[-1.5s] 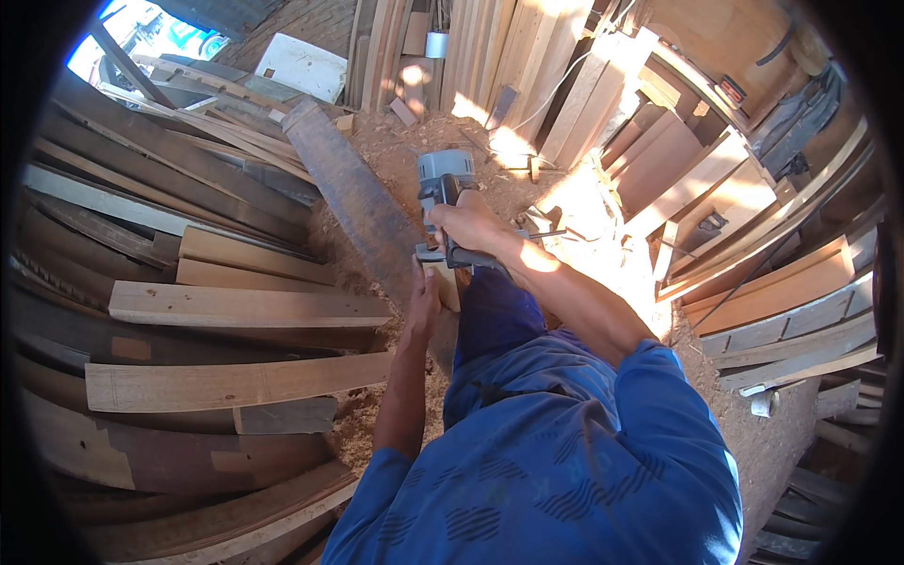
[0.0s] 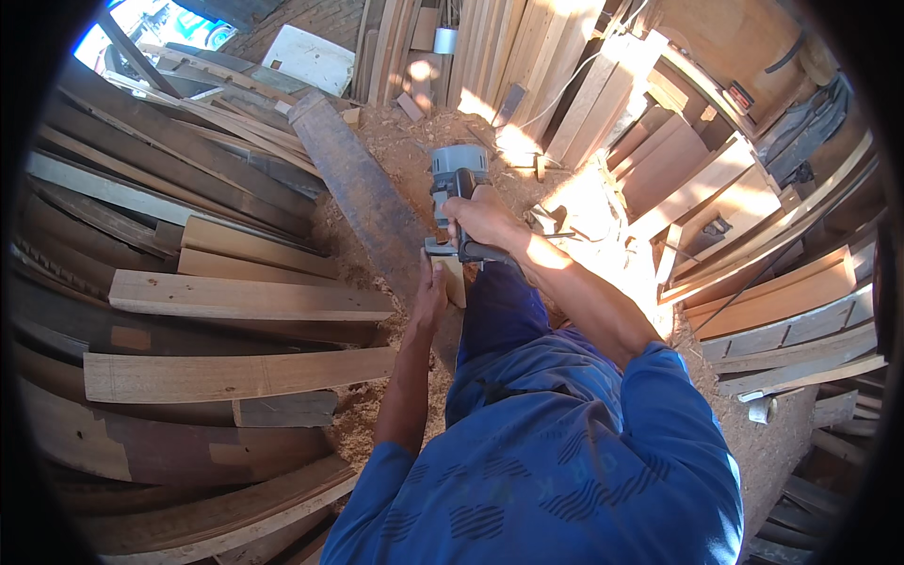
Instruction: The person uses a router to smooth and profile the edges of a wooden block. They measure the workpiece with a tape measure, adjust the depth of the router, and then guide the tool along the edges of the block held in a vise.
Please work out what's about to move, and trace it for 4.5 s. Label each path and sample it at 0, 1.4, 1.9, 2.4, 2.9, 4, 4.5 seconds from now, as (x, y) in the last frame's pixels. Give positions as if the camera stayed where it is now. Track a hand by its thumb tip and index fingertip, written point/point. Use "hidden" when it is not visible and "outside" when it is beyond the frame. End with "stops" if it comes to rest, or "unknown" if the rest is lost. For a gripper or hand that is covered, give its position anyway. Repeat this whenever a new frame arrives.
grey electric router with edge guide: (460, 198) (462, 198) (462, 198) (462, 199) (462, 199) (482, 246) (495, 244)
short wooden block: (452, 280) hidden hidden hidden hidden (433, 307) (434, 309)
right hand: (445, 208)/(449, 220) (447, 207)/(452, 223) (448, 207)/(452, 222) (447, 207)/(451, 223) (447, 210)/(450, 222) (494, 219)/(500, 227) (514, 218)/(517, 227)

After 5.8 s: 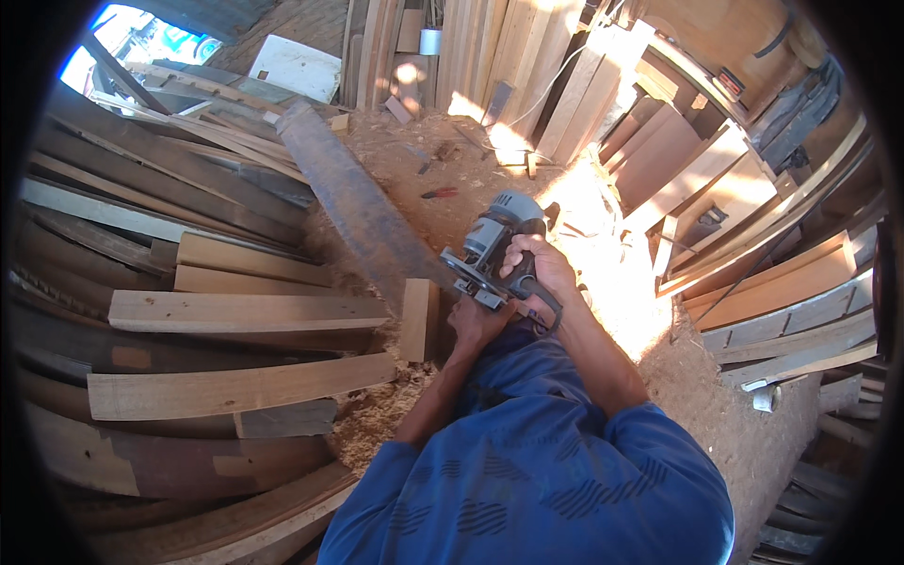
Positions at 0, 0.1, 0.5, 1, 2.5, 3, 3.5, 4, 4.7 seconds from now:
grey electric router with edge guide: (497, 246) (496, 238) (497, 204) (495, 250) (495, 269) (486, 272) (491, 267) (482, 264) (442, 216)
short wooden block: (420, 319) (420, 319) (420, 319) (420, 319) (420, 319) (420, 319) (419, 315) (412, 311) (400, 292)
left hand: (514, 307)/(476, 283) (510, 298)/(476, 275) (488, 261)/(452, 223) (480, 300)/(444, 264) (480, 322)/(439, 280) (476, 325)/(434, 283) (425, 348)/(384, 323) (407, 334)/(385, 324) (391, 304)/(379, 287)
right hand: (518, 237)/(518, 241) (527, 227)/(527, 232) (584, 202)/(574, 205) (572, 241)/(573, 248) (562, 267)/(553, 272) (551, 265)/(546, 269) (555, 263)/(550, 267) (535, 248)/(535, 255) (453, 213)/(455, 211)

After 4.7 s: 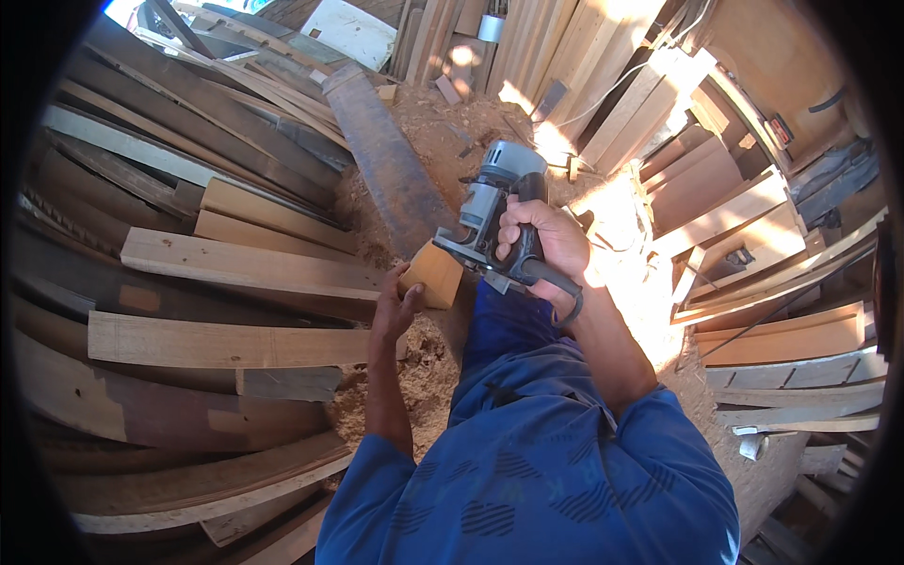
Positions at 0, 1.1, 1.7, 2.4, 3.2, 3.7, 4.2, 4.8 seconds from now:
grey electric router with edge guide: (499, 208) (478, 200) (469, 191) (462, 190) (473, 188) stops
short wooden block: (432, 275) (452, 282) (463, 277) stops
left hand: (419, 285)/(408, 265) (455, 282)/(436, 243) (465, 264)/(432, 222) (455, 260)/(439, 230) stops
right hand: (511, 207)/(512, 205) (482, 201)/(485, 207) (453, 181)/(456, 204) (443, 174)/(443, 196) (453, 172)/(449, 196) (449, 176)/(449, 194) (448, 176)/(448, 199) (449, 194)/(453, 208)

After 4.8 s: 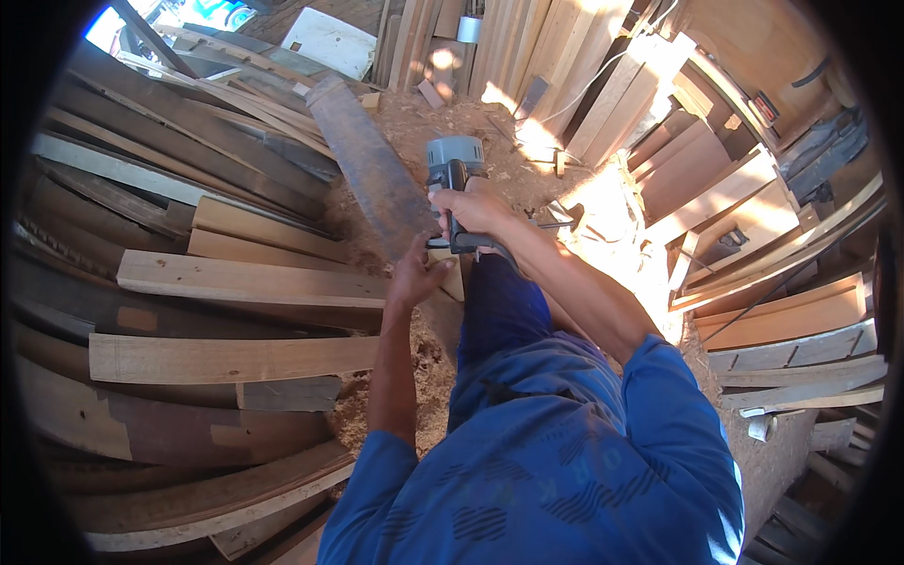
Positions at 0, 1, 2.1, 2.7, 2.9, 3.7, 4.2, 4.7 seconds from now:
short wooden block: (448, 274) (453, 287) (453, 295) (447, 288) (448, 281) stops
left hand: (450, 263)/(433, 234) (466, 272)/(417, 238) (465, 278)/(417, 238) (458, 272)/(426, 233) stops
right hand: (435, 194)/(441, 208) (435, 179)/(441, 195) (448, 180)/(453, 194) (453, 183)/(459, 198) (447, 188)/(452, 204) (437, 200)/(444, 217) stops

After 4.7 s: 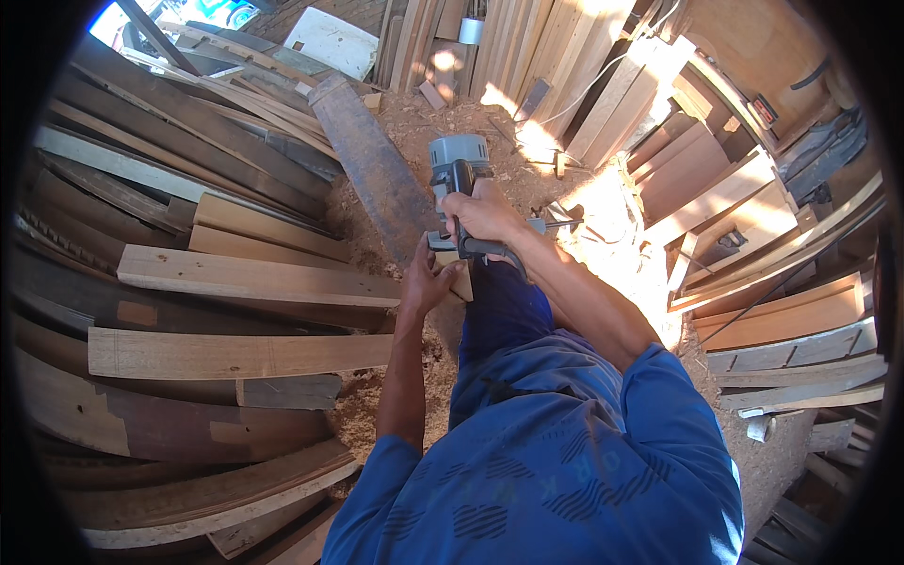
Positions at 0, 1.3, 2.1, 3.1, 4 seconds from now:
grey electric router with edge guide: (459, 194) (483, 224) (488, 232) (508, 274) (512, 248)
short wooden block: (458, 277) (442, 288) (466, 316) stops
left hand: (459, 264)/(425, 234) (448, 319)/(430, 283) (438, 331)/(436, 310) (478, 280)/(469, 290) (479, 214)/(481, 237)
right hand: (442, 203)/(448, 213) (482, 163)/(485, 174) (502, 184)/(504, 193) (541, 175)/(527, 178) (626, 206)/(620, 212)

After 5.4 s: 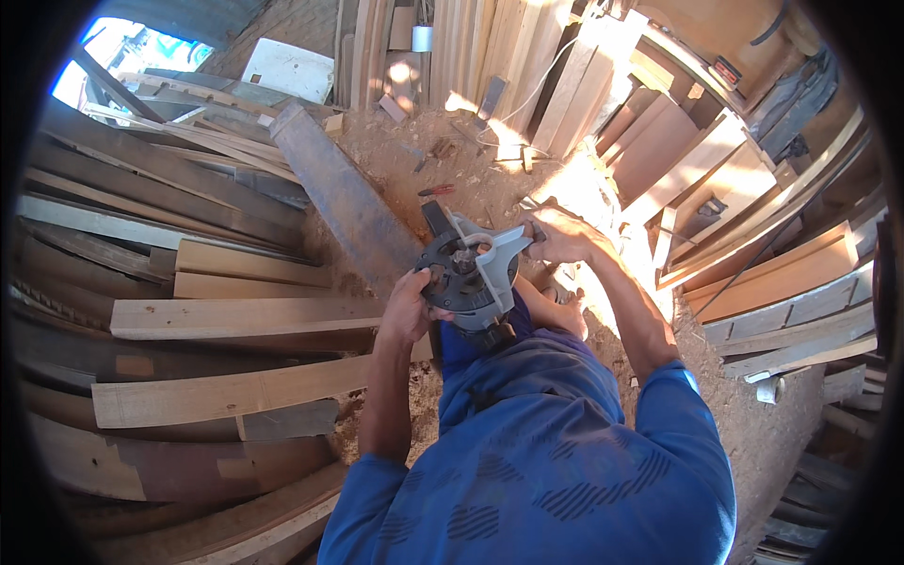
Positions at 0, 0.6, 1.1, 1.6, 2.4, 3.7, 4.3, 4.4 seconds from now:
grey electric router with edge guide: (469, 275) (488, 270) (467, 275) (459, 286) (460, 288) stops
left hand: (424, 270)/(443, 269) (295, 389)/(332, 324) (257, 301)/(302, 241) (453, 229)/(447, 237) (444, 224)/(442, 232) (461, 229)/(461, 230) (471, 228)/(465, 223) (472, 230)/(467, 228)
right hand: (529, 252)/(527, 241) (539, 252)/(535, 240) (535, 257)/(531, 243) (518, 266)/(519, 251) (558, 270)/(556, 268) (522, 297)/(518, 287) (556, 268)/(536, 280) (550, 277)/(532, 282)

